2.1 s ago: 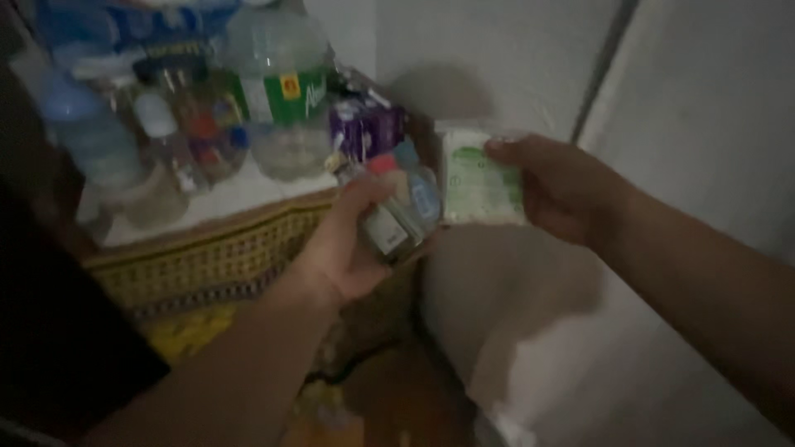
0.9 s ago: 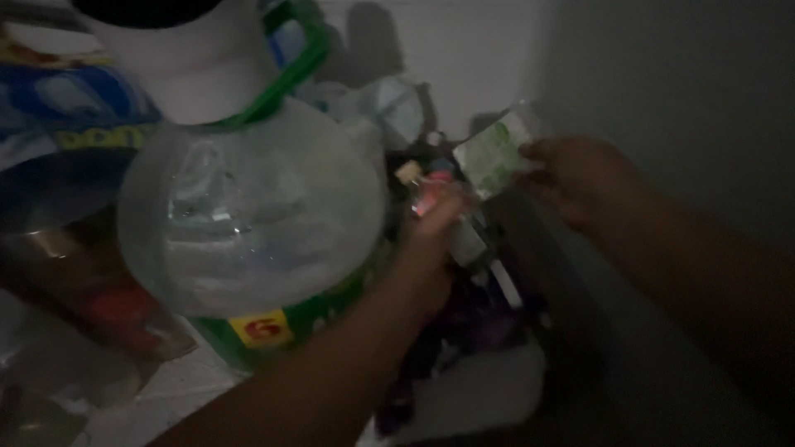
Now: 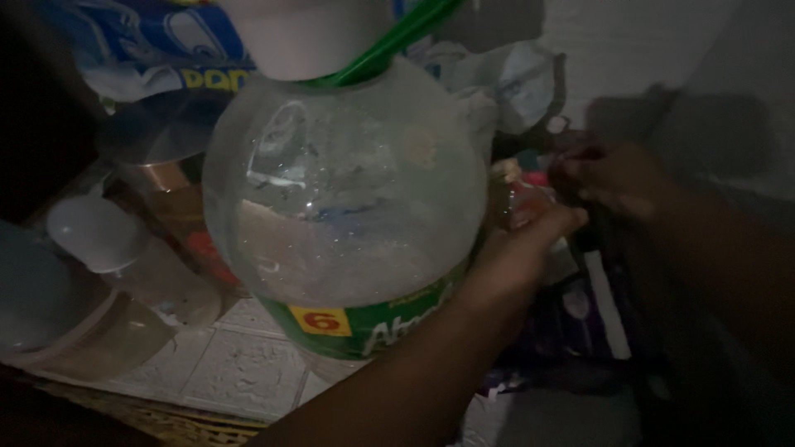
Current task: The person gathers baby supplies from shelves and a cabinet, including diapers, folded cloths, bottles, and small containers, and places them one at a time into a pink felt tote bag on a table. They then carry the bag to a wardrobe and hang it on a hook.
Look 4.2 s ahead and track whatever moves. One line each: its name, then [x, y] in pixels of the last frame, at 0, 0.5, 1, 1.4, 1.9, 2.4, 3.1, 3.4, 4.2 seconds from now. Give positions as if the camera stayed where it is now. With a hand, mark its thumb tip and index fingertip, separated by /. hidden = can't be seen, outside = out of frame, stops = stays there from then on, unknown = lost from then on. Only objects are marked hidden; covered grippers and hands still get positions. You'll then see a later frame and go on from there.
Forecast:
small clear bottle with gold cap: [537, 221] [569, 256] [557, 276] [582, 262] [575, 263] [592, 239] [582, 189] hidden hidden
small bottle with blue label: [532, 163] [621, 233] [568, 181] hidden hidden hidden hidden hidden hidden
small bottle with pink cap: [537, 180] [574, 199] [557, 229] [592, 213] [579, 182] hidden hidden hidden hidden
left hand: [578, 211]/[560, 211] [592, 219]/[611, 219] [586, 243]/[599, 252] [597, 212]/[611, 218] [561, 227]/[574, 234] [616, 244]/[598, 245] [584, 234]/[567, 220] [599, 280]/[565, 243] outside
right hand: [570, 162]/[566, 159] [620, 199]/[603, 186] [593, 172]/[599, 171] [589, 180]/[561, 195] [619, 177]/[616, 165] [657, 214]/[581, 167] [580, 182]/[577, 182] [615, 165]/[626, 155] [429, 439]/[434, 424]

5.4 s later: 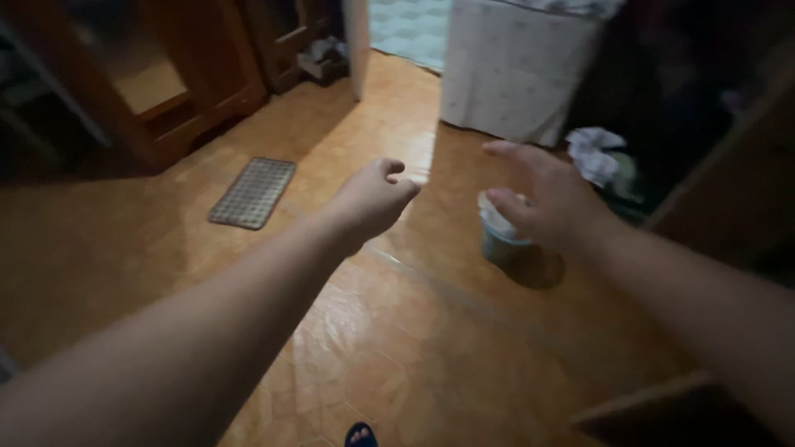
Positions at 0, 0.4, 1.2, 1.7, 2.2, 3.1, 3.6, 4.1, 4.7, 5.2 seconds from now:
left hand: [414, 186]/[403, 169] [326, 114]/[321, 105] [338, 30]/[327, 20] outside outside outside outside outside outside outside
right hand: [495, 198]/[494, 152] [378, 105]/[373, 61] [381, 27]/outside outside outside outside outside outside outside outside

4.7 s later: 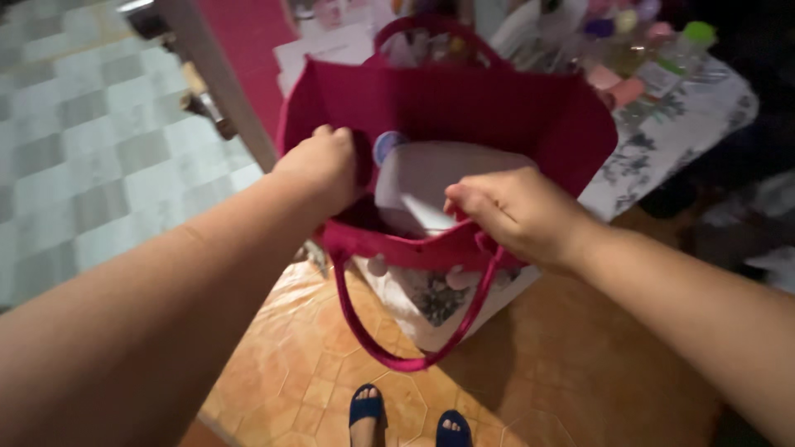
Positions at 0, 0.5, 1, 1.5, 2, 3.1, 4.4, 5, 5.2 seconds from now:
pink felt tote bag: [441, 155] [447, 170] [427, 182] [427, 182] [427, 182] hidden hidden hidden hidden
red vitamin box: hidden hidden [455, 135] [473, 193] [526, 158] hidden hidden outside outside
small round pink and blue container: [389, 148] [389, 148] [389, 143] [389, 139] [389, 136] hidden hidden outside outside
left hand: [347, 186]/[341, 151] [358, 191]/[360, 181] [428, 130]/[424, 126] [419, 179]/[431, 165] [399, 116]/[390, 105] unknown
right hand: [458, 194]/[456, 212] [447, 220]/[453, 196] [453, 159]/[459, 143] [471, 220]/[485, 211] [516, 173]/[524, 158] unknown

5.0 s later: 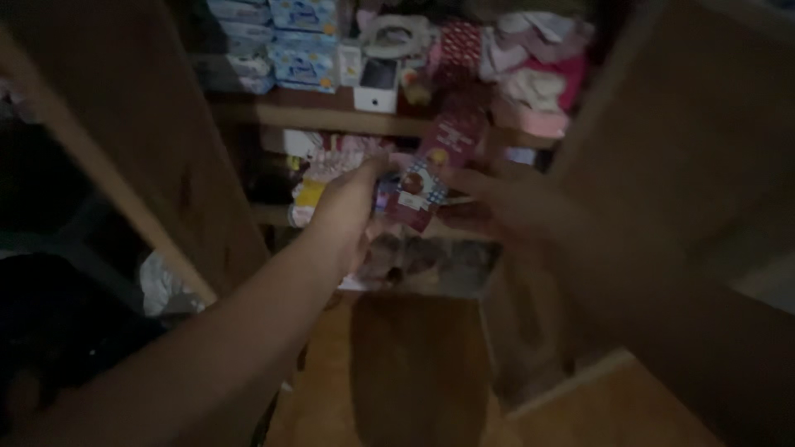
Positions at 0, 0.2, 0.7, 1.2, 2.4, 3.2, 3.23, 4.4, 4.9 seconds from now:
red vitamin box: [437, 168] [411, 104] [354, 57] [342, 73] [346, 69] [346, 69] [346, 69] hidden hidden
small round pink and blue container: [386, 196] [374, 152] [325, 125] [338, 120] hidden [412, 84] [412, 84] hidden hidden
left hand: [377, 157]/[400, 166] [361, 123]/[375, 132] [317, 132]/[318, 126] [327, 127]/[329, 124] [446, 142]/[442, 132] [416, 128]/[407, 108] [412, 126]/[403, 105] outside/[49, 400] unknown
right hand: [447, 169]/[435, 166] [426, 105]/[423, 107] [372, 69]/[361, 69] [349, 83]/[355, 73] [426, 128]/[424, 117] [404, 119]/[398, 110] [402, 117]/[397, 108] [161, 375]/[79, 340] unknown

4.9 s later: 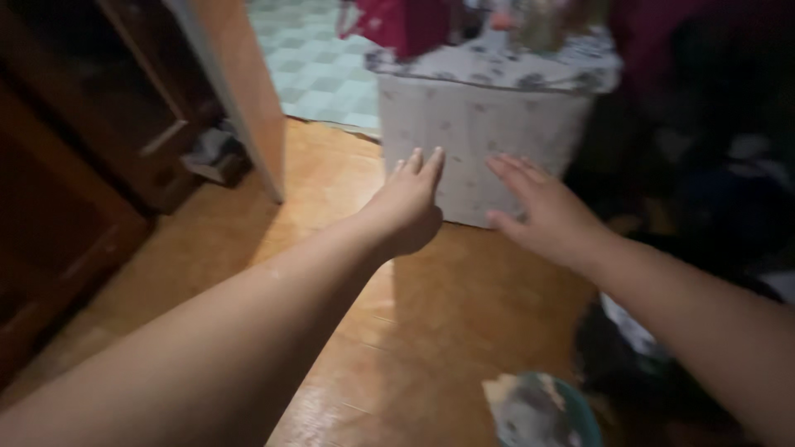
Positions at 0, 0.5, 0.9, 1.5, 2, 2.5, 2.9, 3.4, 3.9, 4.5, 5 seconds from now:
pink felt tote bag: [404, 22] [404, 22] [404, 22] [404, 22] [404, 22] [397, 27] [396, 20] [394, 20] [394, 20] [394, 20] [384, 18]
pastel white zippered pouch: hidden hidden hidden [378, 7] [378, 7] [378, 7] [378, 7] [410, 49] [418, 80] [403, 2] outside
left hand: [427, 212]/[433, 152] [320, 174]/[305, 121] [324, 121]/[308, 77] [342, 58]/[335, 26] [371, 44]/[383, 6] [350, 56]/[357, 63] [357, 50]/[357, 58] [401, 45]/[393, 52] [397, 87]/[389, 88] outside/[382, 11] outside
right hand: [492, 218]/[490, 161] [346, 157]/[336, 113] [345, 86]/[337, 53] [370, 38]/[373, 12] [388, 25]/outside [379, 77]/[381, 64] [386, 69]/[392, 62] [429, 59]/[460, 61] [439, 108]/[449, 116] outside/[446, 9] outside

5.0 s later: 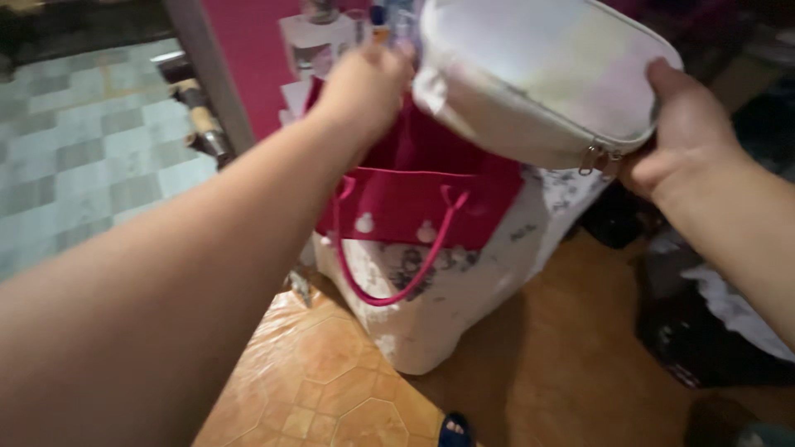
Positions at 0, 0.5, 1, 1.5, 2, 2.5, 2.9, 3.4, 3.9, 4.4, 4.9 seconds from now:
pink felt tote bag: [416, 180] [393, 164] [406, 159] [406, 159] hidden hidden hidden hidden hidden hidden hidden
pastel white zippered pouch: [547, 81] [628, 192] [635, 178] outside outside outside outside outside outside outside outside
left hand: [416, 52]/[408, 79] [441, 211]/[453, 193] [604, 216]/[596, 155] outside outside outside outside outside outside outside outside
right hand: [658, 63]/[617, 64] [708, 177]/[692, 177] [690, 152]/[663, 154] outside unknown

